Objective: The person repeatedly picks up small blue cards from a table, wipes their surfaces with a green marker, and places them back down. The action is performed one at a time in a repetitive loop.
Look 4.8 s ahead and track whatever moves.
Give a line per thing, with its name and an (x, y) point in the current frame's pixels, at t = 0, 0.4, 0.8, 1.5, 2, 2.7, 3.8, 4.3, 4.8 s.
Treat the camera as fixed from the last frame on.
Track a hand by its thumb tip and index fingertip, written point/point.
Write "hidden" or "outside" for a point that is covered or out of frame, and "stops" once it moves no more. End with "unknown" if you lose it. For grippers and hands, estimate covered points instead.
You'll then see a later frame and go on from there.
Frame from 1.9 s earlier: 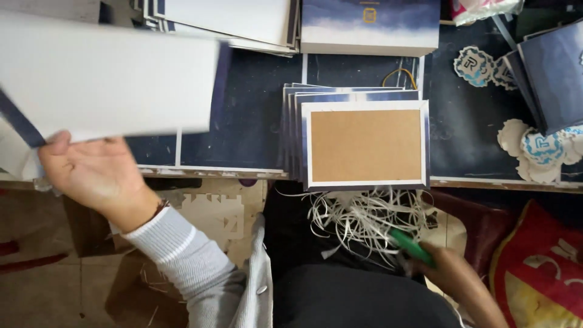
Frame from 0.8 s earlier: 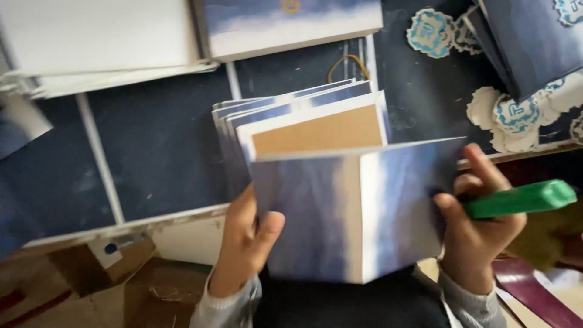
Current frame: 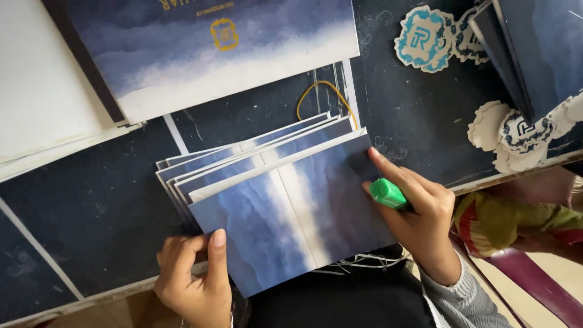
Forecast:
green marker: (390, 195) (387, 191) (387, 186) (399, 176) (394, 177) (381, 180) (366, 177) (363, 173) (363, 166)
left hand: (218, 231)/(217, 243) (219, 228)/(217, 242) (221, 222)/(219, 243) (218, 220)/(212, 247) (213, 219)/(215, 243) (219, 206)/(203, 252) (216, 206)/(207, 248) (217, 205)/(207, 248) (221, 205)/(208, 238)
right hand: (366, 185)/(375, 155) (365, 182)/(372, 154) (365, 180)/(372, 153) (369, 169)/(379, 146) (367, 170)/(374, 149) (360, 172)/(367, 153) (369, 180)/(362, 149) (366, 180)/(360, 151) (356, 173)/(360, 152)

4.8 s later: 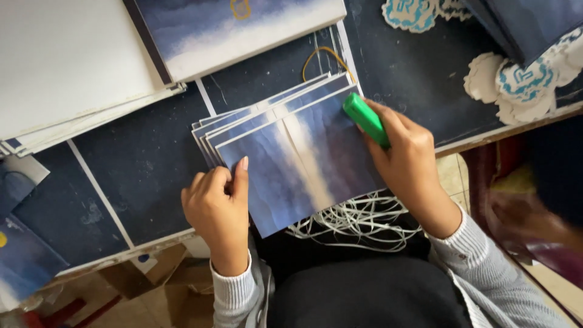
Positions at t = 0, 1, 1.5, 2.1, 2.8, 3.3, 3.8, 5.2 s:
green marker: (366, 119) (404, 131) (374, 127) (388, 130) (432, 163) (386, 190) (365, 172) (376, 161)
blue gatefold card: (299, 160) (297, 159) (290, 156) (301, 178) (297, 188) (292, 187) (290, 169) (294, 172)
left hand: (245, 161)/(234, 190) (232, 157)/(231, 184) (248, 161)/(227, 183) (236, 182)/(230, 195) (219, 178)/(222, 183) (229, 205)/(227, 221) (227, 186)/(227, 198) (224, 173)/(225, 196)
right hand: (361, 128)/(362, 106) (382, 170)/(389, 168) (360, 152)/(377, 158) (362, 173)/(373, 129) (363, 187)/(362, 153) (359, 164)/(364, 136) (355, 151)/(356, 122) (357, 144)/(359, 121)

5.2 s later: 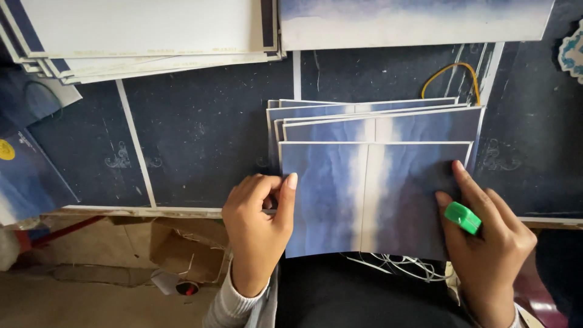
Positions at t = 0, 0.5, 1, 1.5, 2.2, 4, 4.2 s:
green marker: (463, 218) (453, 218) (451, 215) (530, 207) (484, 211) (314, 231) (298, 165)
blue gatefold card: (368, 199) (364, 198) (365, 195) (364, 194) (359, 191) (368, 189) (371, 194)
left hand: (292, 177)/(284, 200) (295, 176)/(288, 194) (297, 174)/(287, 195) (298, 172)/(287, 191) (294, 169)/(285, 186) (301, 237)/(280, 232) (299, 235)/(281, 231)
right hand: (443, 188)/(460, 166) (442, 191)/(459, 165) (443, 190)/(459, 164) (459, 214)/(470, 187) (434, 228)/(445, 235) (341, 220)/(300, 216) (334, 170)/(280, 159)

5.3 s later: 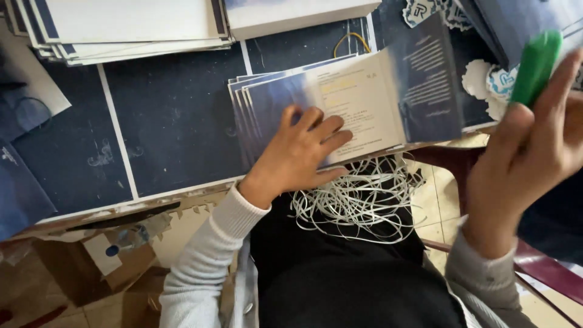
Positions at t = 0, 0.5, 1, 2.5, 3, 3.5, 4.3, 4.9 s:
green marker: (535, 71) (364, 89) (330, 45) (308, 139) (459, 105) (421, 113) (282, 185) (403, 158)
blue gatefold card: (344, 109) (308, 114) (297, 119) (315, 106) (303, 91) (291, 76) stops
blue gatefold card: (128, 18) (128, 18) (128, 18) (128, 18) (128, 18) (138, 19) (318, 58) (341, 153)
cover board with brown back: (296, 9) (296, 9) hidden hidden (322, 100) (307, 122) stops
left hand: (347, 171)/(348, 136) (265, 160)/(238, 145) (256, 168)/(243, 159) unknown
right hand: (514, 110)/(555, 67) (359, 107)/(370, 75) (318, 82)/(322, 50) (301, 150)/(305, 124) (435, 106)/(430, 104) (402, 121)/(399, 124) (286, 154)/(287, 144) (344, 209)/(359, 199)

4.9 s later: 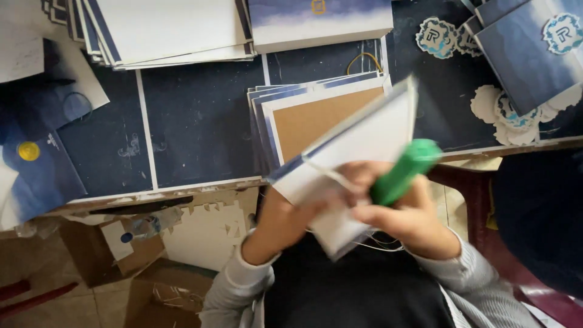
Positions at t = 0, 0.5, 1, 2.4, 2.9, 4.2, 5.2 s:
green marker: (404, 172) (400, 203) (463, 195) (500, 121) (445, 167) (388, 131) (399, 132)
blue gatefold card: (351, 164) (72, 138) (278, 119) (340, 165) (334, 145) (321, 118) (323, 127)
white tape backing strip: (328, 173) (285, 160) hidden hidden hidden hidden hidden
left hand: (341, 204)/(328, 175) (45, 167)/(26, 153) (346, 202)/(348, 209) (245, 121)/(235, 92) (268, 159)/(263, 168) (270, 138)/(262, 150) (272, 128)/(261, 143)
right hand: (346, 213)/(361, 206) (392, 220)/(396, 220) (433, 225)/(428, 188) (468, 124)/(449, 107) (401, 153)/(429, 117) (376, 127)/(387, 97) (379, 128)/(392, 104)

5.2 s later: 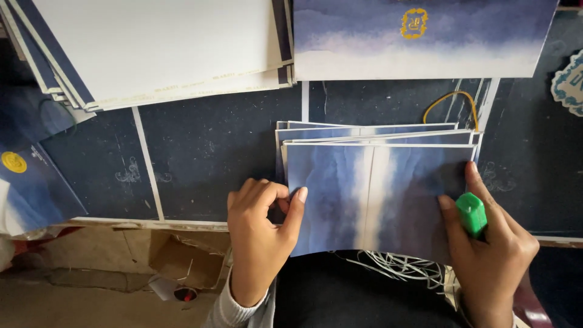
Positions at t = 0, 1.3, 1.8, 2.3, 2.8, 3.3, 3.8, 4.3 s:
green marker: (472, 214) (504, 213) (485, 207) (466, 196) (301, 209) (291, 271) (482, 258) (565, 254)
blue gatefold card: (372, 200) (370, 194) (368, 191) (373, 202) (371, 201) (370, 212) (396, 175) (404, 187)
left hand: (303, 191)/(287, 212) (306, 186)/(287, 204) (305, 185)/(287, 199) (312, 190)/(277, 209) (255, 206)/(248, 233) (262, 234)/(265, 214) (395, 250)/(409, 217) (373, 237)/(369, 209)
right hand: (444, 195)/(474, 169) (445, 227)/(454, 231) (440, 220)/(465, 235) (470, 196)/(460, 184) (335, 204)/(283, 204) (306, 270)/(280, 256) (471, 250)/(489, 239) (554, 253)/outside

